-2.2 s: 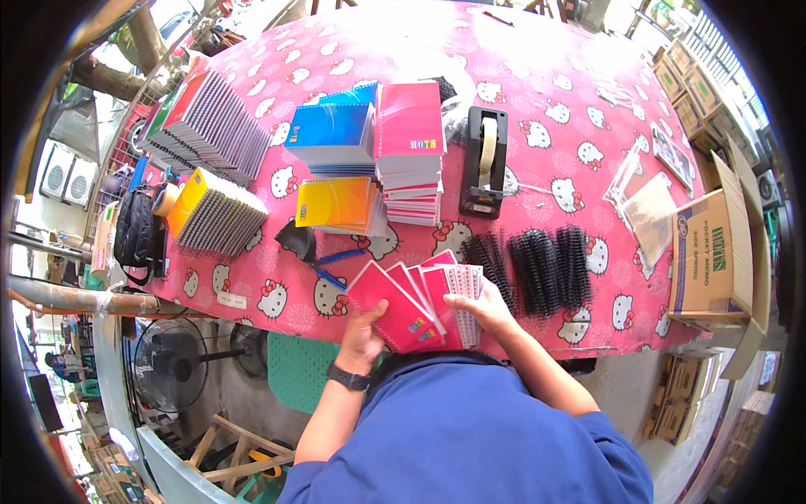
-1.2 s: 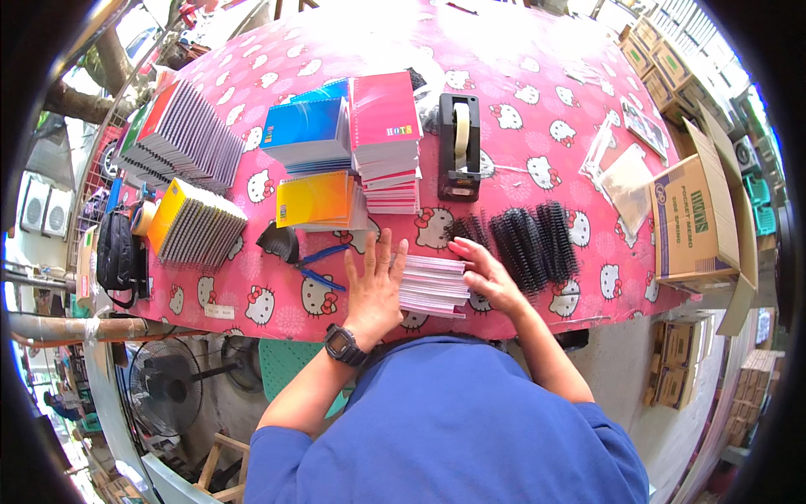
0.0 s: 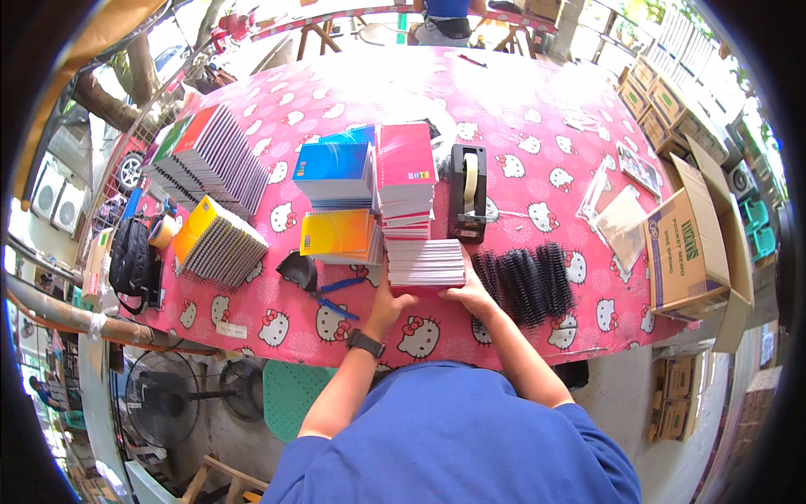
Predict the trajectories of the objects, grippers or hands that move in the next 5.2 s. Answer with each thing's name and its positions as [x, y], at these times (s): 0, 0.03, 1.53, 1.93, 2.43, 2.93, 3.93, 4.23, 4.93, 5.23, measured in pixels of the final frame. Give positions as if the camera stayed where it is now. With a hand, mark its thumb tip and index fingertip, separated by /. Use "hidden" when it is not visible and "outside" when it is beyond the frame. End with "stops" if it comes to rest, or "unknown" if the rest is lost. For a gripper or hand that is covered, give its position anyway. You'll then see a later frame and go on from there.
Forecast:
bunch of pink unbound notebooks: [426, 265] [426, 264] [409, 267] stops
green plastic stool: [297, 398] [297, 398] [297, 398] [308, 402] [319, 406] [296, 403] [308, 380] hidden hidden hidden
blue-handled pliers: [334, 296] [334, 296] [334, 296] [334, 296] [334, 296] [334, 296] [334, 296] [334, 296] [386, 306] [412, 264]
black rubber pad: [297, 270] [297, 270] [297, 270] [297, 270] [297, 270] [297, 270] [297, 270] [297, 270] [306, 269] [315, 270]
left hand: [415, 299]/[387, 252] [416, 299]/[389, 253] [287, 382]/[294, 378] [339, 401]/[362, 397] [364, 367]/[375, 368] [336, 390]/[302, 375] [307, 381]/[304, 374] [283, 378]/[288, 373] [308, 298]/[304, 268] [311, 293]/[311, 277]
right hand: [440, 293]/[455, 242] [440, 293]/[455, 242] [432, 350]/[432, 347] [432, 349]/[432, 346] [437, 353]/[436, 350] [413, 368]/[408, 340] [400, 339]/[409, 312] [392, 331]/[400, 318] [377, 313]/[394, 300] [403, 270]/[418, 246]

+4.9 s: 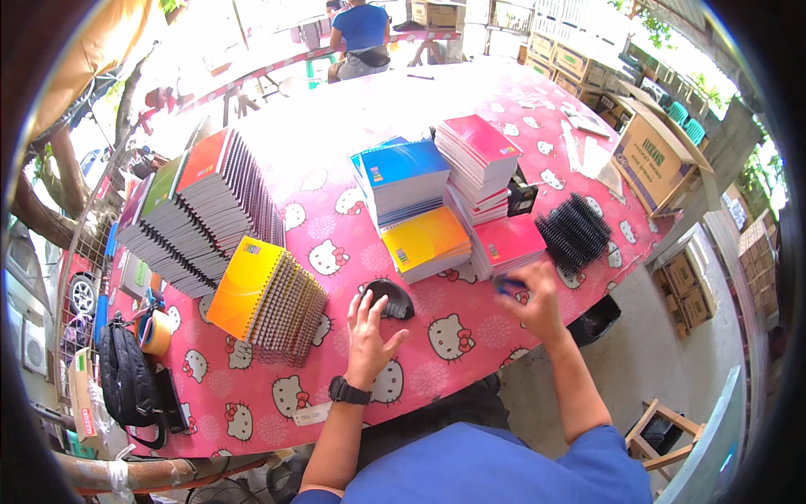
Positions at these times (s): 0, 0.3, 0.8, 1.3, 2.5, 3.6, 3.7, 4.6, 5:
blue-handled pliers: [510, 287] [510, 242] stops
black rubber pad: [389, 300] [393, 300] [358, 281] stops
yellow notebook: [424, 238] [424, 238] [427, 249] [423, 238] [401, 326] [388, 363] stops
black spiral coil: hidden hidden hidden hidden hidden [482, 332] [469, 344] [468, 338] [461, 352]
left hand: [403, 332]/[387, 300] [396, 328]/[392, 310] [371, 317]/[365, 298] [366, 282]/[382, 274] [393, 346]/[397, 329] [406, 366]/[403, 357] [410, 369]/[406, 359] [415, 371]/[410, 363] [418, 368]/[413, 361]
right hand: [498, 302]/[510, 281] [499, 253]/[504, 226] [434, 278]/[426, 269] [422, 258]/[421, 245] [423, 322]/[423, 316] [483, 329]/[473, 316] [458, 352]/[450, 341] [450, 360]/[443, 355] [448, 364]/[438, 345]

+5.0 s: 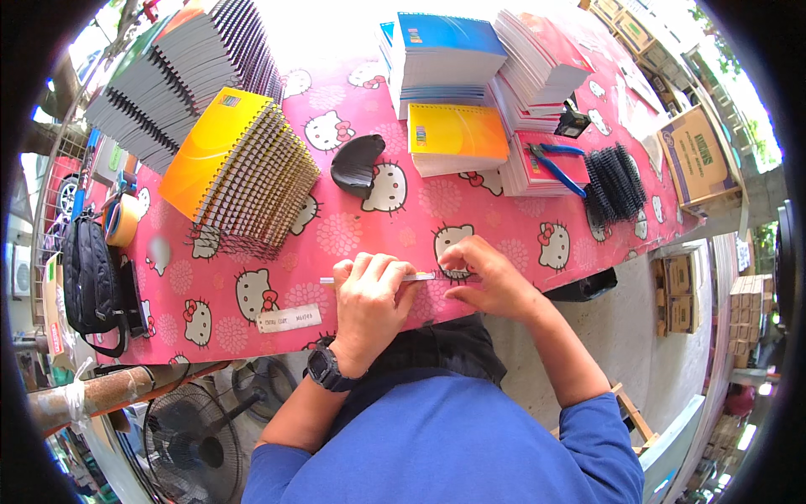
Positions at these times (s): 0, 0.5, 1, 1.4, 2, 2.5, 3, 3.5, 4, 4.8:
black rubber pad: [356, 165] [356, 165] [445, 223] [475, 238] [468, 287] [457, 272] [459, 272] [433, 289] [396, 267] [450, 224]
yellow notebook: [378, 278] [378, 284] [374, 282] [379, 281] [384, 289] [395, 284] [407, 287] [393, 275] [411, 285] [408, 289]
black spiral coil: [469, 275] [464, 297] [454, 301] [461, 302] [458, 308] [468, 309] [461, 311] [425, 296] [433, 299] [425, 289]
left hand: [413, 284]/[409, 274] [431, 296]/[433, 283] [427, 300]/[425, 283] [426, 305]/[421, 287] [416, 304]/[414, 296] [418, 294]/[403, 247] [408, 292]/[383, 268] [412, 292]/[387, 269] [410, 288]/[386, 267] [416, 289]/[401, 280]
right hand: [449, 285]/[443, 260] [396, 209]/[380, 176] [477, 250]/[464, 235] [464, 261]/[489, 225] [482, 312]/[454, 294] [460, 286]/[447, 270] [458, 287]/[441, 271] [440, 288]/[425, 264] [423, 289]/[410, 256] [398, 302]/[412, 277]

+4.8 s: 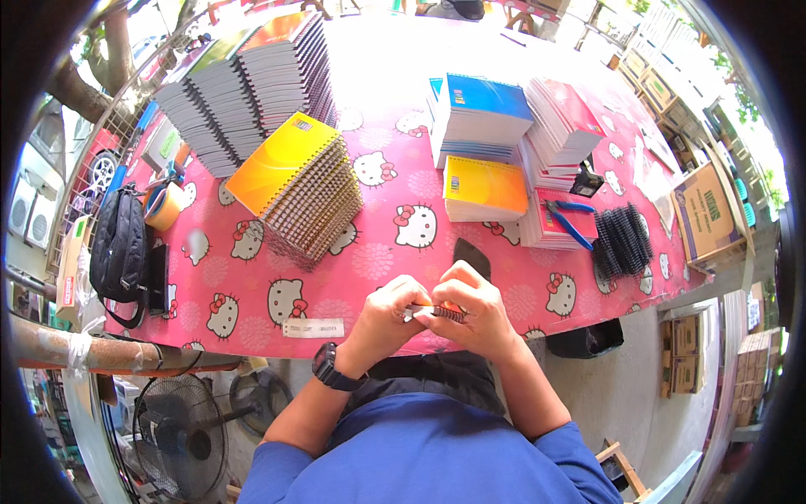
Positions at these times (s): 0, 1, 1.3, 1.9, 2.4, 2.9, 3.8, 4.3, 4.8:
black rubber pad: [471, 258] [481, 278] [500, 274] stops
yellow notebook: [428, 312] [273, 157] [281, 160] stops
black spiral coil: [443, 312] [250, 143] hidden hidden hidden hidden hidden hidden hidden
yellow notebook: [485, 184] [485, 184] [485, 184] [408, 264] [399, 289] [405, 297] [408, 306] [413, 312] [406, 315]
black spiral coil: hidden hidden hidden hidden hidden [594, 244] [489, 297] [484, 319] [476, 338]
left hand: [435, 313]/[423, 303] [243, 170]/[222, 161] [268, 172]/[235, 148] [374, 268]/[370, 236] [402, 294]/[400, 270] [414, 305]/[428, 296] [432, 314]/[435, 301] [434, 321]/[436, 309] [449, 334]/[453, 315]
right hand: [420, 319]/[434, 300] [463, 310]/[478, 261] [477, 247]/[487, 220] [451, 285]/[472, 249] [438, 272]/[437, 265] [587, 245]/[598, 239] [488, 307]/[477, 297] [468, 322]/[468, 310] [472, 314]/[469, 288]

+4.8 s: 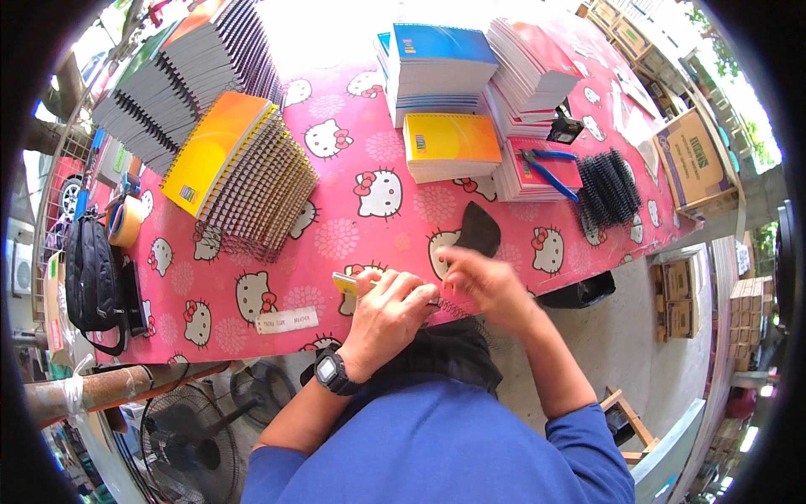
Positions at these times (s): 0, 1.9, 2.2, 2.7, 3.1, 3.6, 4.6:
black rubber pad: [477, 231] [399, 294] [386, 288] [379, 284] [402, 255] [388, 286] [390, 279]
yellow notebook: [382, 291] [369, 284] [370, 284] [391, 289] [398, 290] [377, 276] [389, 287]
black spiral coil: [458, 310] [418, 315] [426, 312] [422, 308] [419, 297] [381, 275] [411, 304]
left hand: [428, 309]/[430, 288] [394, 301]/[364, 278] [393, 297]/[365, 276] [395, 299]/[364, 278] [394, 292]/[371, 270] [387, 283]/[369, 264] [399, 303]/[377, 275]
right hand: [451, 283]/[445, 256] [407, 311]/[392, 278] [400, 307]/[384, 280] [398, 297]/[384, 273] [401, 288]/[406, 232] [404, 324]/[384, 273] [411, 286]/[393, 268]

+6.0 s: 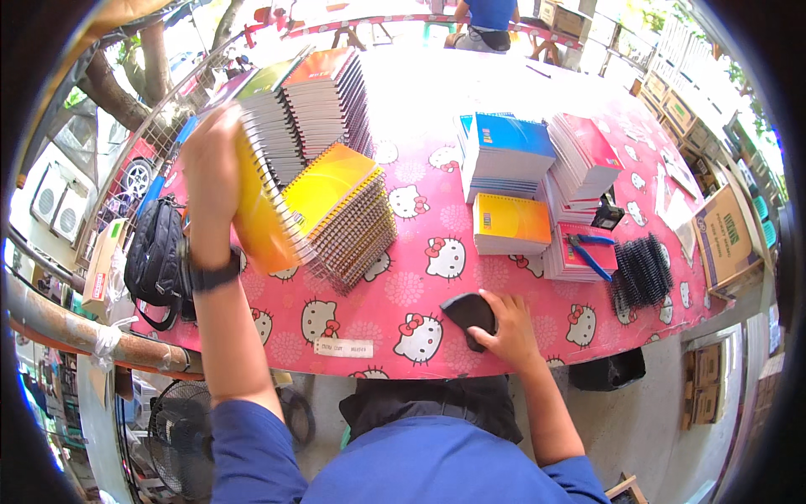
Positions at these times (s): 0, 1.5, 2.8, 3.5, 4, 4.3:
black rubber pad: [469, 315] [566, 316] stops
yellow notebook: [262, 202] [328, 191] [306, 222] [260, 226] stops
black spiral coil: [273, 192] [349, 209] [339, 227] [285, 232] stops
stack of yellow spiral notebooks: [340, 217] [337, 216] [321, 241] [283, 243] stops
left hand: [232, 116]/[243, 120] [260, 189]/[294, 179] [327, 299]/[317, 282] [286, 296]/[281, 282] [342, 408]/[360, 371] [447, 209]/[454, 228]
right hand: [474, 329]/[486, 293] [385, 159]/[380, 152] [371, 250]/[359, 221] [342, 252]/[331, 228] [509, 251]/[510, 224] [528, 272]/[535, 258]

